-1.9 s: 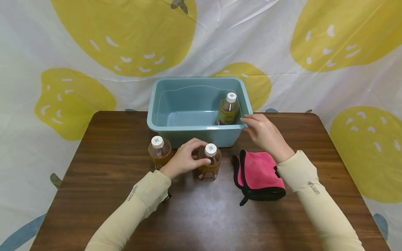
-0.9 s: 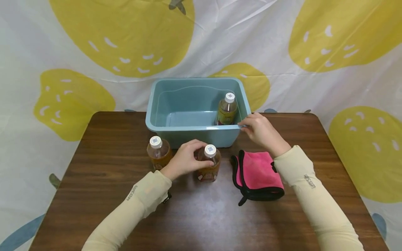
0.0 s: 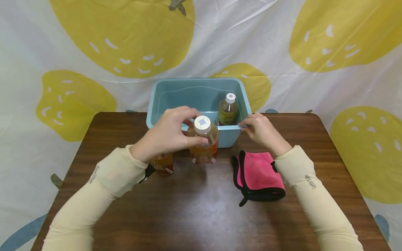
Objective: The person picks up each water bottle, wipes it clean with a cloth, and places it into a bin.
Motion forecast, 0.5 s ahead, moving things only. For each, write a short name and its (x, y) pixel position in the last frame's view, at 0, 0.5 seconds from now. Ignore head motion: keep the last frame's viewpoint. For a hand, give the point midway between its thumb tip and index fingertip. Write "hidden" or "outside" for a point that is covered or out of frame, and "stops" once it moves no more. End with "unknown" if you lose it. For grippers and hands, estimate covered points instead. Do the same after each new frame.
white-capped bottle of amber drink: (203, 142) (201, 96)
left hand: (209, 132) (207, 86)

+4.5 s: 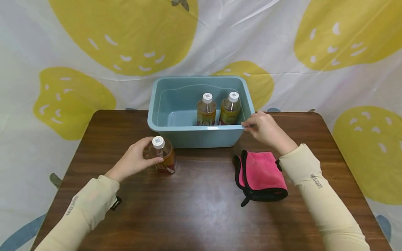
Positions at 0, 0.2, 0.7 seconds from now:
right hand: (243, 127) (244, 127) (257, 127)

